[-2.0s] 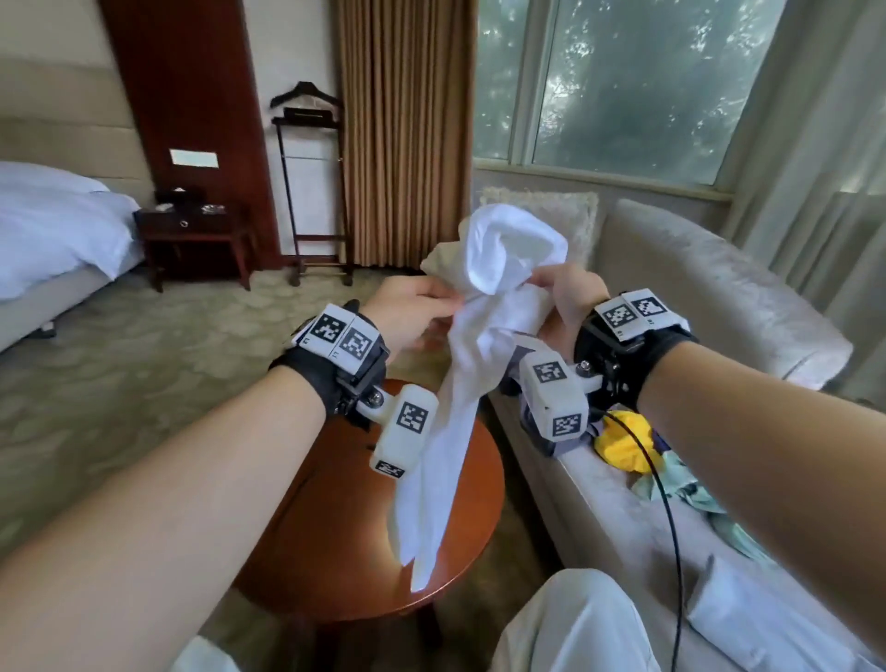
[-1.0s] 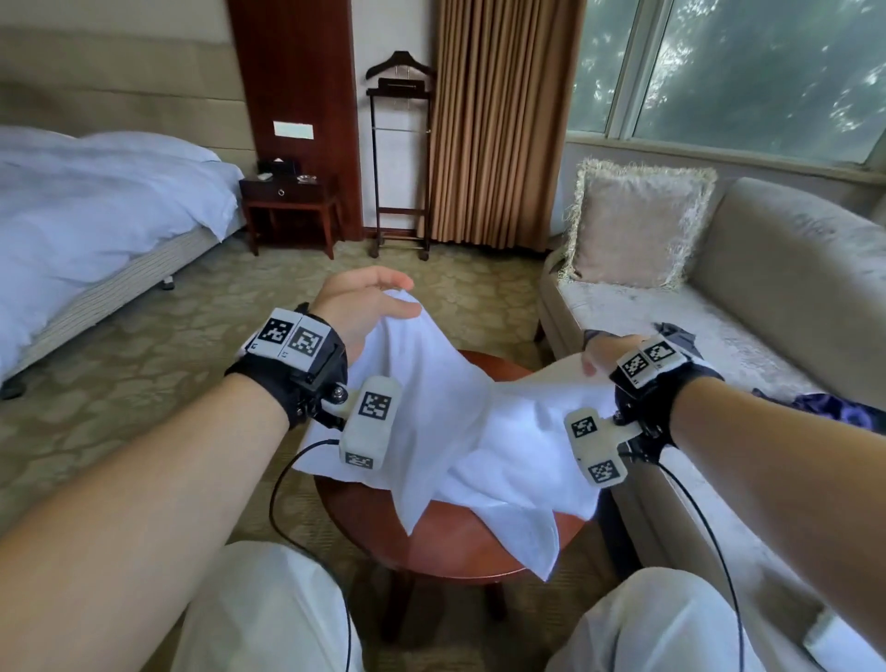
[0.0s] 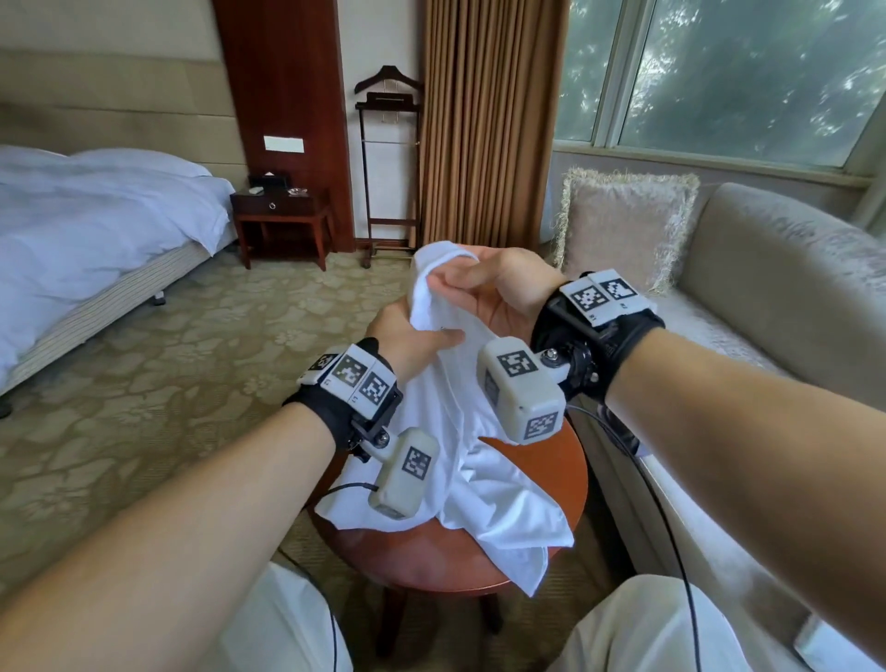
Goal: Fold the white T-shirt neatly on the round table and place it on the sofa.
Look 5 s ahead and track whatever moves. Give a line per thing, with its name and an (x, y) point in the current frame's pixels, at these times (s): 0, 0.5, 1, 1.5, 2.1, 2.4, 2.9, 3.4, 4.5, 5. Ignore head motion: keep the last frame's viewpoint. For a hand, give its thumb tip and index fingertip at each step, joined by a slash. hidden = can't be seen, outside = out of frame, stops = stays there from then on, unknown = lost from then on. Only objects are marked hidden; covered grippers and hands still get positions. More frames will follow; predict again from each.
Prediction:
white T-shirt: (450, 416) (456, 387) (456, 399) (457, 449) (440, 553) (455, 508) (445, 486) (437, 492) (446, 495) (451, 497)
left hand: (461, 331)/(439, 314) (355, 345)/(361, 360) (371, 275)/(364, 294) (391, 182)/(353, 219) (385, 284)/(311, 323) (393, 385)/(352, 363) (355, 380)/(331, 391) (363, 391)/(338, 400) (433, 436)/(404, 393) (455, 437)/(434, 411)
right hand: (453, 287)/(438, 270) (565, 254)/(562, 262) (577, 292)/(564, 310) (491, 395)/(491, 396) (559, 358)/(556, 343) (546, 357)/(558, 362) (501, 376)/(515, 390) (491, 392)/(504, 399) (489, 438)/(512, 403) (579, 436)/(589, 442)

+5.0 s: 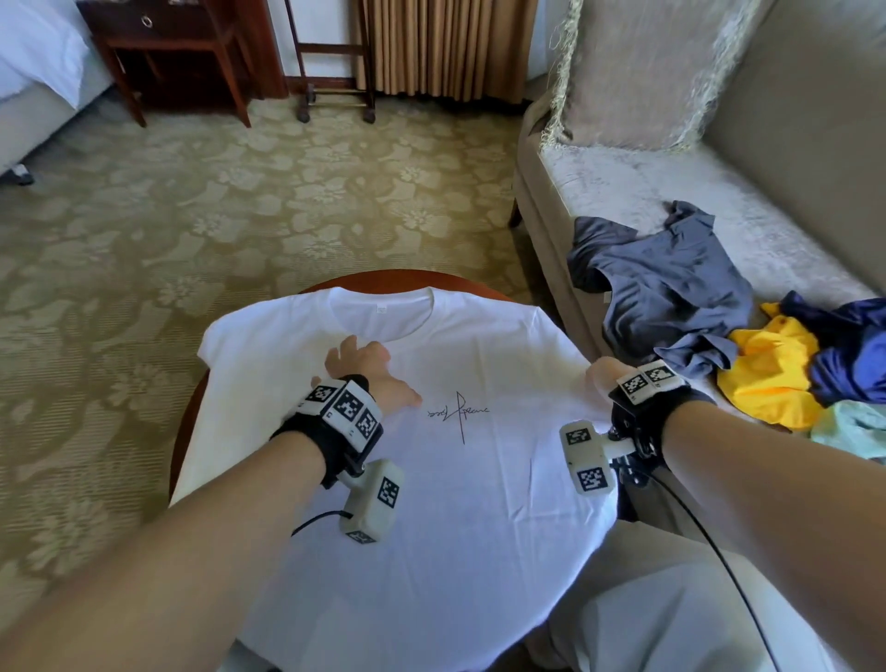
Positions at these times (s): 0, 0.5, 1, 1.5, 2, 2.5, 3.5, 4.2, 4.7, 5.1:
white T-shirt: (415, 478) (431, 481) (393, 480) (389, 474) (384, 471) (394, 471) (360, 486) (378, 489) (387, 473) (391, 463)
left hand: (417, 401)/(385, 358) (452, 399)/(412, 360) (201, 367)/(193, 373) (234, 356)/(238, 346) (149, 314)/(138, 323) (190, 389)/(198, 403) (162, 387)/(134, 399) (310, 403)/(299, 408) (491, 379)/(493, 373) (548, 388)/(540, 374)
right hand: (592, 380)/(602, 382) (610, 390)/(620, 395) (353, 378)/(395, 344) (268, 430)/(295, 365) (278, 429)/(300, 363) (260, 432)/(285, 349) (230, 432)/(270, 358) (420, 370)/(440, 360) (622, 405)/(629, 413) (608, 410)/(609, 429)

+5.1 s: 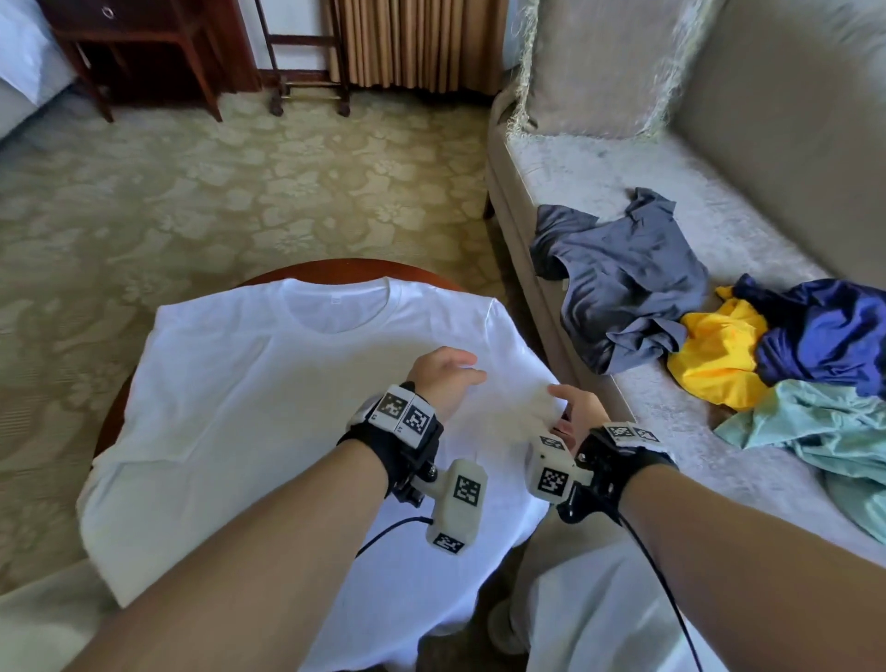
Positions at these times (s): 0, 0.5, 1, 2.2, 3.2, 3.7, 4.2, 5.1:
white T-shirt: (325, 450) (329, 452) (327, 450) (357, 477) (341, 430) (330, 408) (320, 517) (319, 536)
left hand: (482, 371)/(477, 358) (481, 375)/(482, 363) (485, 372)/(485, 364) (262, 330)/(247, 327) (181, 291)/(181, 288) (120, 229)/(112, 223) (78, 481)/(98, 459) (106, 458)/(85, 470)
right hand: (546, 393)/(545, 411) (547, 367)/(545, 390) (570, 352)/(554, 341) (481, 325)/(513, 313) (456, 295)/(463, 295) unknown

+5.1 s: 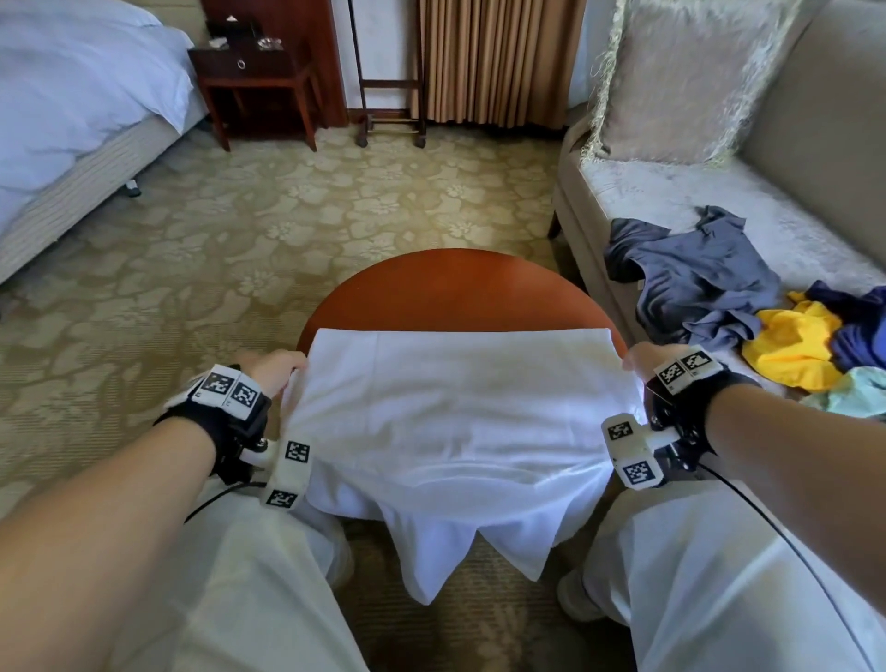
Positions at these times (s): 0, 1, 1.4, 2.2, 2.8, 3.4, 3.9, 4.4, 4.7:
white T-shirt: (461, 436) (461, 399) (461, 395) (468, 420) (456, 417) (460, 386) (458, 369) (460, 353) (464, 338)
left hand: (317, 361)/(296, 373) (338, 266)/(328, 274) (325, 340)/(327, 350) (293, 463)/(277, 470) (236, 407)/(231, 442) (258, 399)/(238, 397) (273, 366)/(260, 360) (255, 313)/(269, 306) (286, 254)/(294, 261)
right hand: (637, 360)/(654, 361) (582, 276)/(588, 268) (597, 338)/(605, 347) (648, 453)/(656, 445) (680, 411)/(673, 403) unknown

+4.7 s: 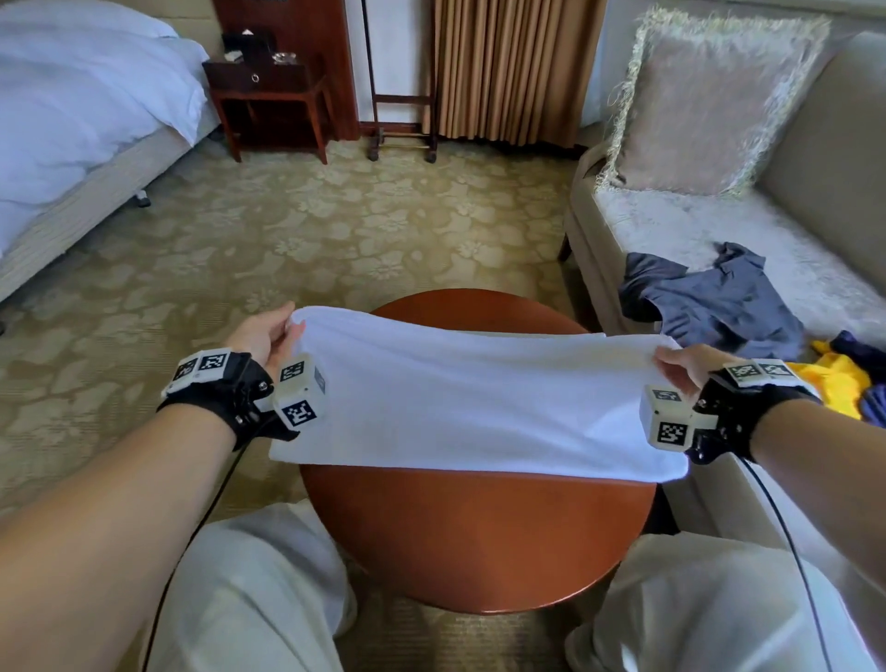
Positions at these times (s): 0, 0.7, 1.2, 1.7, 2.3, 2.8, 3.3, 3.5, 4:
white T-shirt: (478, 402) (474, 392) (463, 385) (440, 399) (462, 434) (488, 468) (479, 497) (485, 541) (497, 492)
left hand: (295, 311)/(303, 319) (331, 310)/(319, 311) (376, 400)/(372, 368) (370, 397)/(342, 394) (403, 502)/(352, 483) (449, 561)/(405, 568) (410, 576)/(395, 537) (404, 542)/(408, 535) (408, 437)/(404, 426)
right hand: (656, 348)/(650, 355) (612, 324)/(622, 330) (513, 421)/(553, 407) (482, 377)/(510, 355) (514, 436)/(548, 402) (582, 556)/(588, 538) (594, 578)/(597, 597) (642, 570)/(668, 652) (604, 425)/(617, 443)

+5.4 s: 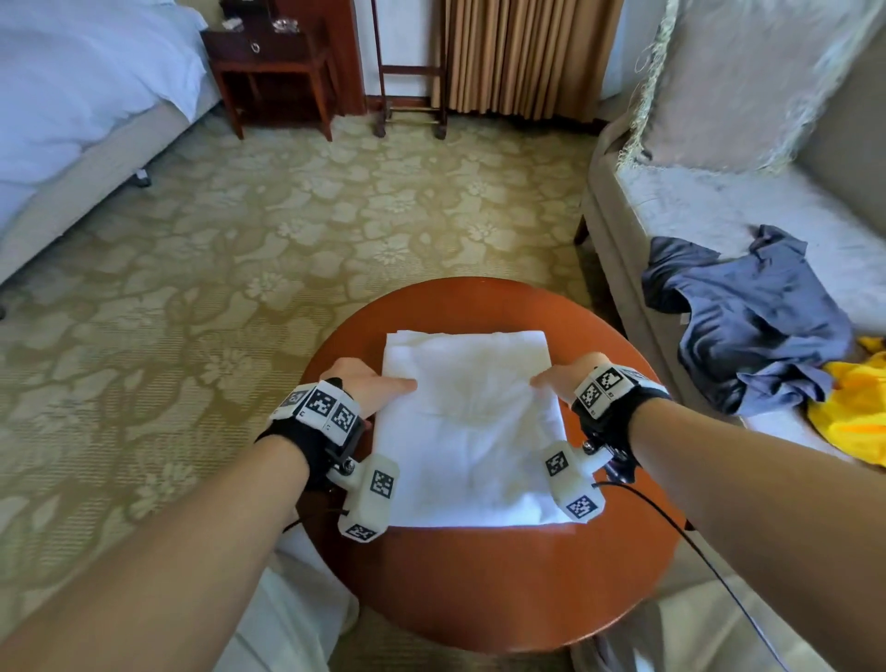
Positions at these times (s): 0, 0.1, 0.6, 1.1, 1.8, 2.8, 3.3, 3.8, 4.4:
white T-shirt: (471, 430) (468, 428) (478, 478) (498, 507) (491, 475) (485, 446) (482, 447) (517, 489) (764, 544)
left hand: (419, 382)/(388, 398) (430, 422)/(385, 422) (418, 524)/(377, 513) (405, 551)/(414, 503) (397, 445)/(387, 447) (428, 394)/(382, 392) (448, 438)/(397, 405) (475, 473)/(406, 429) (698, 511)/(616, 471)
right hand: (536, 385)/(566, 388) (541, 414)/(568, 414) (566, 551)/(566, 564) (597, 544)/(606, 545) (580, 465)/(608, 509) (548, 411)/(595, 390) (529, 452)/(549, 426) (590, 516)/(595, 515) outside

